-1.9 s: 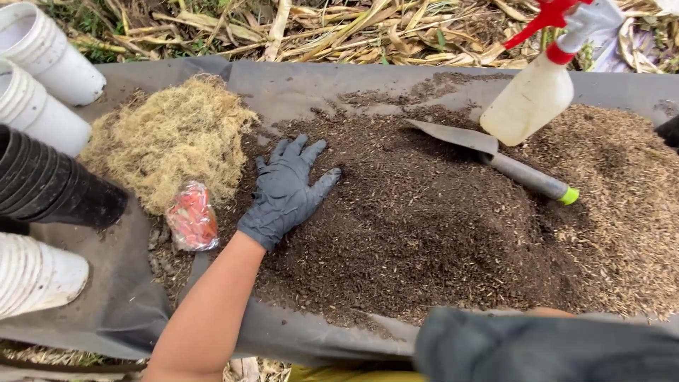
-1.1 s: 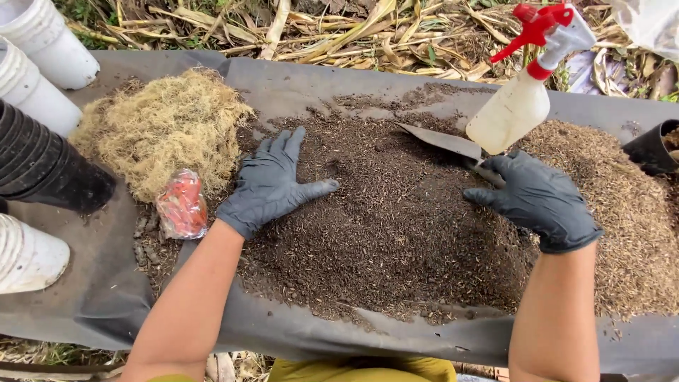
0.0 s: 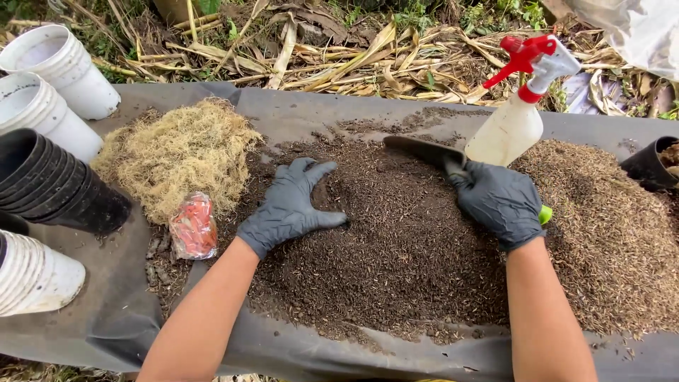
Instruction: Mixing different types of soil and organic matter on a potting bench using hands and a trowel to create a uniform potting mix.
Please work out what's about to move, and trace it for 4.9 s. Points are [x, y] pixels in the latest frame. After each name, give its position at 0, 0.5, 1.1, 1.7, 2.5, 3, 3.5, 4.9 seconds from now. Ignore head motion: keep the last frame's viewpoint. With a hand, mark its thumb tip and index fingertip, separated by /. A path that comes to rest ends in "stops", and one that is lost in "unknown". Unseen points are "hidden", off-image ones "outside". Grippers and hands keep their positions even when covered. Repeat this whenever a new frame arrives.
metal trowel with green-tipped handle: [465, 170] [479, 143] [381, 136] [454, 156] [493, 196] [491, 195] [491, 192] [532, 219]
left hand: [348, 224]/[336, 161] [323, 175]/[323, 146] [304, 155]/[287, 144] [325, 179]/[324, 136] [407, 269]/[401, 255] [356, 200]/[341, 171] [278, 144]/[244, 114] [361, 192]/[378, 138]
right hand: [454, 176]/[463, 186] [473, 151]/[487, 151] [383, 135]/[393, 140] [449, 167]/[448, 152] [491, 203]/[491, 184] [490, 208]/[491, 186] [490, 200]/[490, 179] [394, 188]/[395, 156]

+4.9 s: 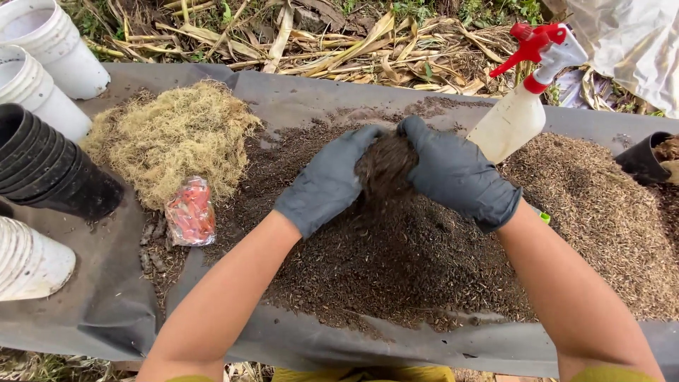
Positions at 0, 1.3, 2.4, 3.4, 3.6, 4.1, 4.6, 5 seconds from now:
metal trowel with green-tipped handle: [537, 213] [474, 183] [488, 161] [476, 152] [446, 188] [494, 205] [477, 158] [476, 162]
left hand: [363, 183]/[382, 129] [335, 192]/[319, 149] [311, 171]/[306, 133] [324, 159]/[336, 127] [342, 190]/[359, 154] [337, 210]/[344, 185] [336, 213]/[326, 146] [352, 250]/[349, 158]
right hand: [398, 180]/[401, 147] [475, 210]/[479, 178] [480, 176]/[498, 150] [468, 170]/[493, 149] [468, 197]/[439, 166] [512, 215]/[505, 194] [478, 168]/[480, 146] [412, 228]/[434, 168]

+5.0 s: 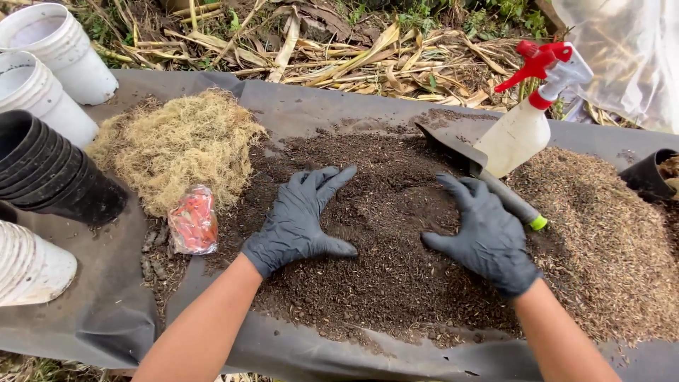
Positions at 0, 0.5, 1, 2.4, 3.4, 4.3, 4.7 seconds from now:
left hand: [356, 259]/[355, 166] [358, 207]/[361, 168] [378, 223]/[379, 174] [327, 173]/[309, 141] [355, 166]/[354, 165] [333, 172]/[339, 157] [341, 174]/[334, 142]
right hand: [417, 238]/[439, 178] [381, 180]/[379, 161] [387, 241]/[386, 175] [371, 147]/[365, 146] [423, 192]/[430, 191] [436, 182]/[431, 173] [381, 185]/[376, 173]

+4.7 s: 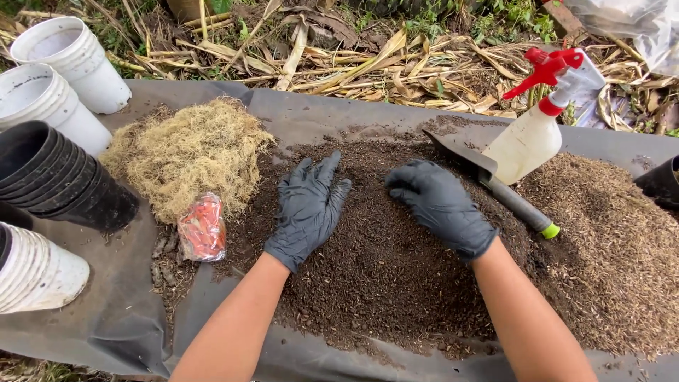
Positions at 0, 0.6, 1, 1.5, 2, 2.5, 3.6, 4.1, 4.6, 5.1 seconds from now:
metal trowel with green-tipped handle: [490, 178] [490, 178] [490, 178] [490, 178] [489, 176] [465, 176] [459, 171] [546, 213] [488, 220] [487, 328]
pile of dark potting soil: [387, 244] [396, 243] [396, 243] [395, 245] [399, 245] [395, 247] [397, 251] [406, 249] [399, 250] [405, 244]
left hand: [348, 183]/[341, 151] [347, 189]/[345, 168] [350, 192]/[347, 169] [371, 224]/[377, 194] [329, 167]/[326, 154] [323, 167]/[323, 143] [335, 177]/[343, 164] [337, 182]/[343, 174] [330, 175]/[341, 172] [334, 181]/[340, 174]
right hand: [388, 194]/[383, 182] [438, 182]/[436, 170] [418, 199]/[417, 182] [436, 184]/[432, 175] [482, 189]/[496, 180] [460, 185]/[470, 192] [462, 190]/[454, 175] [521, 208]/[534, 212] [473, 216]/[476, 201] [468, 329]/[479, 328]

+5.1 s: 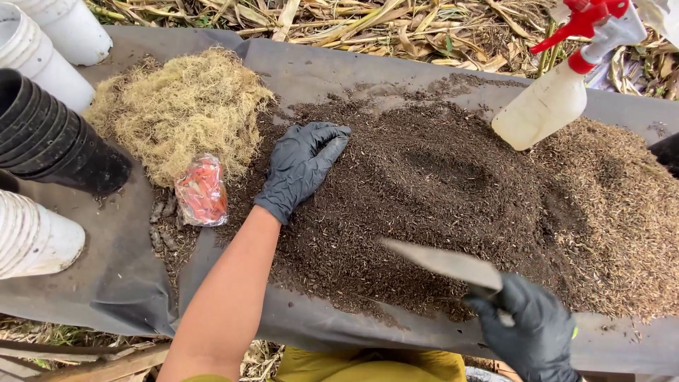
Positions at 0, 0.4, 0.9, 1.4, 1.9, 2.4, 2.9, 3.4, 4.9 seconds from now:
metal trowel with green-tipped handle: [494, 289] [424, 279] [454, 272] [435, 202] [509, 296] [499, 190] [554, 282] [520, 193] [536, 130]
pile of dark potting soil: [414, 207] [410, 207] [411, 204] [401, 210] [406, 202] [399, 206] [402, 199] [404, 205] [409, 203]
left hand: [344, 139]/[349, 132] [328, 136]/[341, 132] [313, 113]/[346, 122] [300, 106]/[341, 108] [315, 141]/[345, 121] [319, 142]/[348, 123] [320, 140]/[348, 125] [323, 137]/[351, 122] [344, 144]/[331, 116]
right hand: [475, 289]/[485, 289] [433, 278]/[435, 261] [438, 282]/[447, 287] [420, 204]/[454, 220] [515, 301]/[506, 275] [485, 199]/[497, 183] [548, 289]/[541, 259] [502, 197]/[515, 182] [522, 117]/[538, 149]

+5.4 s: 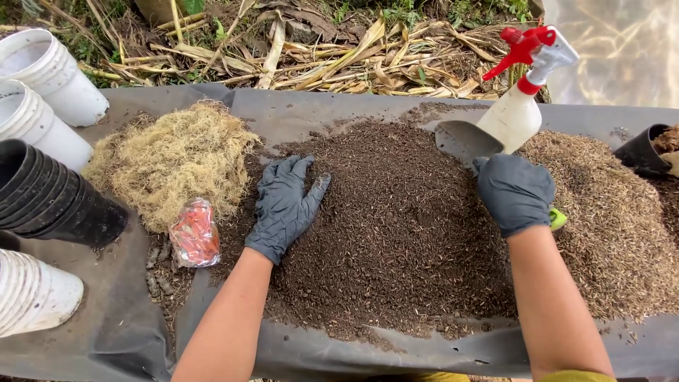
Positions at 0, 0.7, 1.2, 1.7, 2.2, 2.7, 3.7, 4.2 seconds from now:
metal trowel with green-tipped handle: [491, 162] [489, 165] [477, 136] [406, 140] [459, 175] [520, 177] [504, 188] [504, 188]
left hand: [327, 178]/[315, 158] [327, 179]/[317, 160] [325, 178]/[313, 160] [317, 165]/[290, 138] [350, 201]/[353, 164] [337, 193]/[337, 171] [385, 244]/[381, 166] [344, 208]/[359, 182]
right hand: [479, 166]/[497, 180] [478, 169]/[485, 173] [464, 132]/[475, 152] [403, 149]/[408, 152] [468, 195]/[442, 159] [515, 180]/[514, 167] [399, 240]/[394, 180] [430, 198]/[425, 172]

